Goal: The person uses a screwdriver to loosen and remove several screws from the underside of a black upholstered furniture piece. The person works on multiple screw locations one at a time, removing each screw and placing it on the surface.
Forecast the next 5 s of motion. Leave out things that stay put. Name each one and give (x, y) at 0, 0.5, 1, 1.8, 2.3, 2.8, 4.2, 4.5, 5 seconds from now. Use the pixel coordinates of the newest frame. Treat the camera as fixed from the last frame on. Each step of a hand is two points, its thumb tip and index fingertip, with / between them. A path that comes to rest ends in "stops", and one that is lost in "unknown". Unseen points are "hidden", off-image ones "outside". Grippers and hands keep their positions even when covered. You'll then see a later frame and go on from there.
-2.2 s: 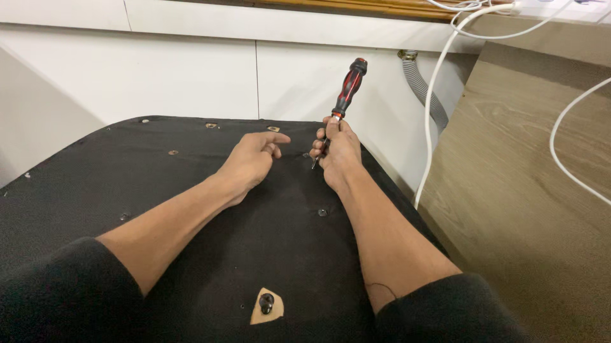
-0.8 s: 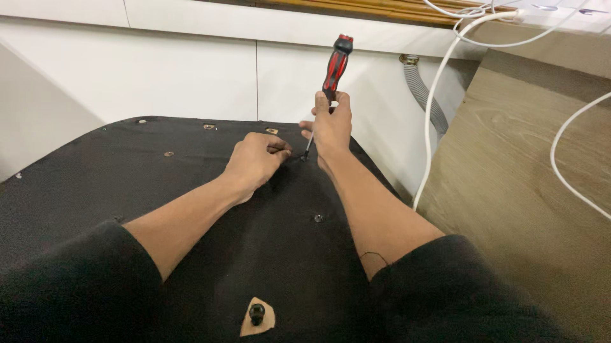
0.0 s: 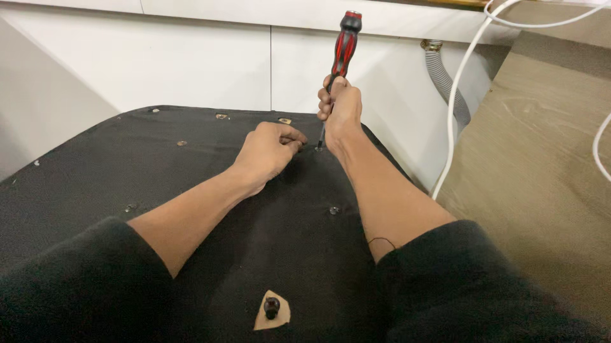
red and black screwdriver: (337, 76) (323, 76) (326, 80) (334, 81) (338, 79) (338, 79) (340, 78) (334, 76) (332, 74)
right hand: (333, 88)/(328, 83) (329, 78)/(314, 83) (324, 103)/(316, 108) (327, 108)/(325, 109) (326, 106)/(331, 111) (330, 106)/(320, 115) (322, 102)/(316, 115) (321, 107)/(324, 109) (313, 103)/(317, 114)

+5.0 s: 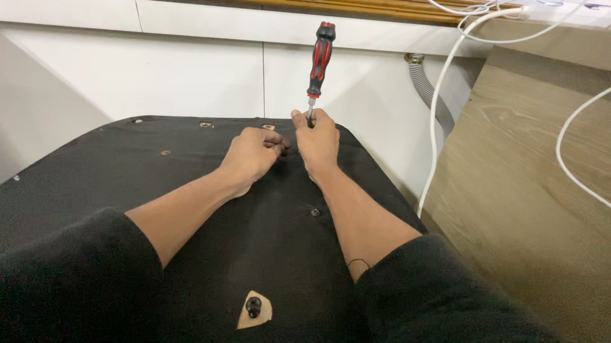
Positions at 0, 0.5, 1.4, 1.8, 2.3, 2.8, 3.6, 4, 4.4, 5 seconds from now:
red and black screwdriver: (315, 88) (318, 90) (306, 91) (316, 91) (330, 97) (324, 94) (317, 92) (320, 93) (311, 91) (311, 90)
right hand: (297, 114)/(301, 125) (308, 119)/(305, 119) (306, 131)/(306, 121) (304, 128)/(303, 128) (307, 130)/(315, 127) (309, 129)/(304, 127) (303, 126)/(303, 132) (310, 127)/(302, 123) (305, 128)/(307, 124) (300, 131)/(302, 128)

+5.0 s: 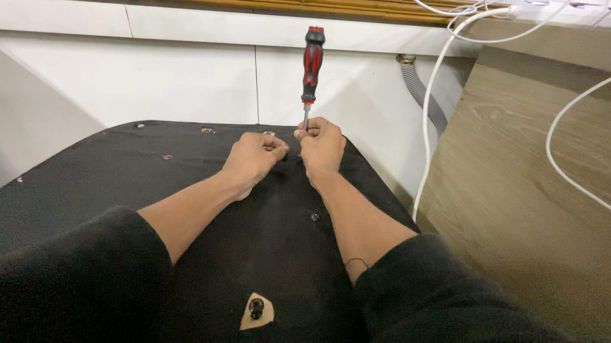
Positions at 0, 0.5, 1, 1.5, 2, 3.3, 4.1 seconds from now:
red and black screwdriver: (309, 93) (323, 97) (327, 100) (302, 130) (300, 125) (299, 125) (295, 123)
left hand: (284, 152)/(285, 153) (285, 150)/(285, 153) (287, 148)/(286, 149) (285, 147)/(277, 161) (280, 145)/(274, 162) (280, 141)/(274, 165) (278, 139)/(274, 163)
right hand: (299, 134)/(301, 131) (302, 134)/(306, 129) (303, 134)/(298, 125) (295, 151)/(301, 144) (292, 155)/(298, 143) (294, 154)/(306, 152) (295, 154)/(300, 143)

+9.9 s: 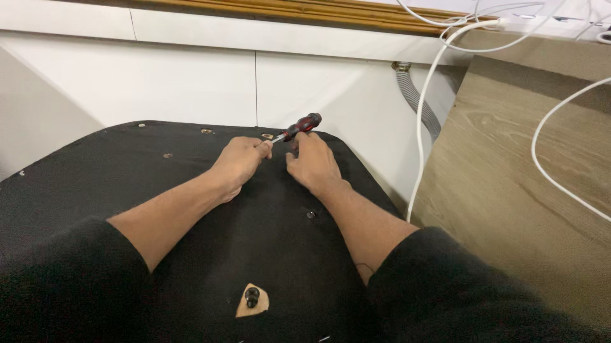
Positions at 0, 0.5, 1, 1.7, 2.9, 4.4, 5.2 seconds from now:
red and black screwdriver: (289, 133) (290, 133) (278, 121) (286, 126) stops
left hand: (268, 143)/(270, 162) (269, 144)/(269, 163) (263, 133)/(265, 150) (264, 137)/(268, 155) (263, 139)/(266, 155) stops
right hand: (291, 156)/(297, 148) (298, 158)/(292, 151) (302, 163)/(295, 156) (301, 163)/(295, 154) (291, 156)/(313, 147) (296, 158)/(304, 154) (298, 159)/(306, 159)

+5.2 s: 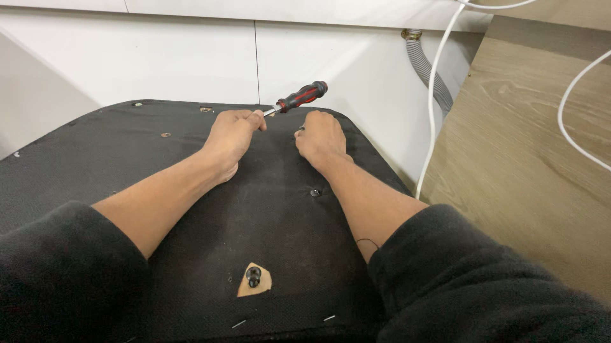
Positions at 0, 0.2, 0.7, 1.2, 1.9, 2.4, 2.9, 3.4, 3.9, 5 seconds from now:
right hand: (300, 136)/(308, 136) (303, 134)/(303, 127) (299, 133)/(310, 121) (299, 132)/(304, 139) (302, 132)/(297, 130) (294, 134)/(309, 141) (300, 133)/(299, 127) (293, 136)/(311, 130) (305, 134)/(302, 128) (304, 134)/(304, 126)

